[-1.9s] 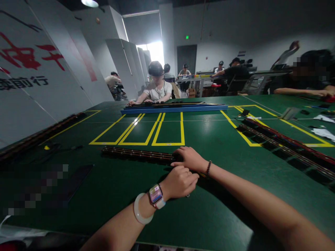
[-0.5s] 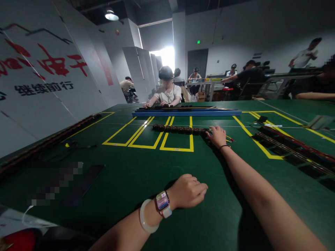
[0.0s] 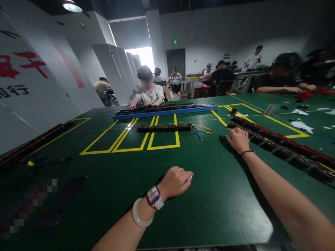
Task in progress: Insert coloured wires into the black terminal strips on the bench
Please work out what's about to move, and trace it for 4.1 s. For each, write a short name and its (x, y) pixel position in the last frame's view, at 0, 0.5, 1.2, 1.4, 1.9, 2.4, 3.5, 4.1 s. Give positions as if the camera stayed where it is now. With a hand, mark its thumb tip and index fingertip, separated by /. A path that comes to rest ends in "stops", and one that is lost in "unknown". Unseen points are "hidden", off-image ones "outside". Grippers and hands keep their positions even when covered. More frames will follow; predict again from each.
black terminal strip with yellow and green leads: (267, 143) (266, 141) (188, 143) (162, 151) (146, 156) (150, 159) (147, 157) (146, 156)
left hand: (191, 178)/(193, 177) (191, 179)/(193, 177) (192, 180)/(192, 179) (193, 182)/(192, 180) (193, 185)/(190, 185) (188, 175)/(188, 176) (188, 167)/(188, 172) (188, 167)/(188, 173)
right hand: (228, 135)/(228, 130) (260, 142)/(266, 140) (194, 148)/(197, 144) (167, 156)/(172, 150) (148, 158)/(151, 153) (190, 163)/(192, 162) (184, 161)/(185, 163) (185, 158)/(184, 157)

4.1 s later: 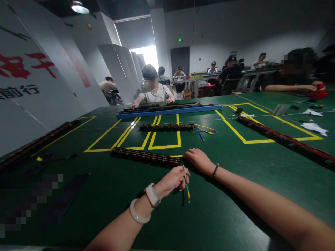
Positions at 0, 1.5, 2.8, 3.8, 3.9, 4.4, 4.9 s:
left hand: (189, 169)/(189, 175) (187, 166)/(190, 172) (187, 166)/(188, 172) (186, 166)/(186, 173) (185, 165)/(185, 174) (185, 170)/(181, 175) (188, 175)/(185, 182)
right hand: (186, 158)/(185, 158) (184, 163)/(185, 165) (188, 166)/(190, 167) (188, 162)/(184, 159) (188, 161)/(184, 158) (185, 161)/(183, 157) (182, 167)/(181, 156)

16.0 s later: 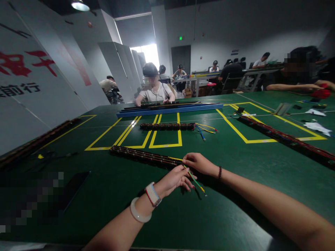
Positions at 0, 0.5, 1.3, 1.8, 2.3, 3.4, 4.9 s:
black terminal strip with yellow and green leads: (146, 155) (147, 155) (147, 154) (146, 152) (164, 133) (168, 132) (168, 132)
long black terminal strip with red wires: (282, 138) (282, 138) (282, 138) (282, 138) (282, 138) (299, 145) (240, 137)
left hand: (190, 169)/(190, 172) (188, 166)/(188, 173) (189, 171)/(185, 178) (194, 178)/(190, 184) stops
right hand: (183, 161)/(183, 163) (186, 153)/(186, 153) (185, 155)/(184, 152) (175, 159)/(178, 151) (190, 134)/(192, 129) (299, 149)/(312, 149) (245, 140)/(257, 134)

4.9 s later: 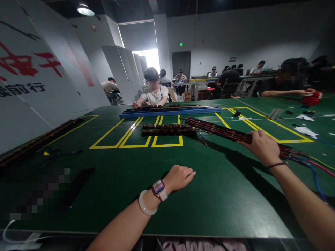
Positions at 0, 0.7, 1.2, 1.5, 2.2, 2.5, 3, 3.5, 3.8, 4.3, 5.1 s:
long black terminal strip with red wires: (236, 137) (150, 153) (148, 155) (148, 155) (151, 156) (152, 156) (141, 157) stops
left hand: (195, 174)/(190, 179) (200, 186)/(193, 187) (174, 171)/(171, 169) (73, 173)/(52, 178) (134, 160)/(132, 151) (170, 167)/(171, 154) (187, 155)/(186, 159) (189, 164)/(188, 171) (191, 164)/(192, 169) (193, 166)/(192, 170) (193, 168)/(190, 173)
right hand: (241, 141)/(250, 135) (159, 155)/(168, 149) (188, 149)/(189, 146) (205, 147)/(205, 144) (204, 159)/(203, 155) (203, 159)/(205, 160) (190, 165)/(193, 167) (191, 165)/(187, 156) (194, 165)/(194, 161) (193, 171)/(195, 167) (196, 154)/(199, 153)

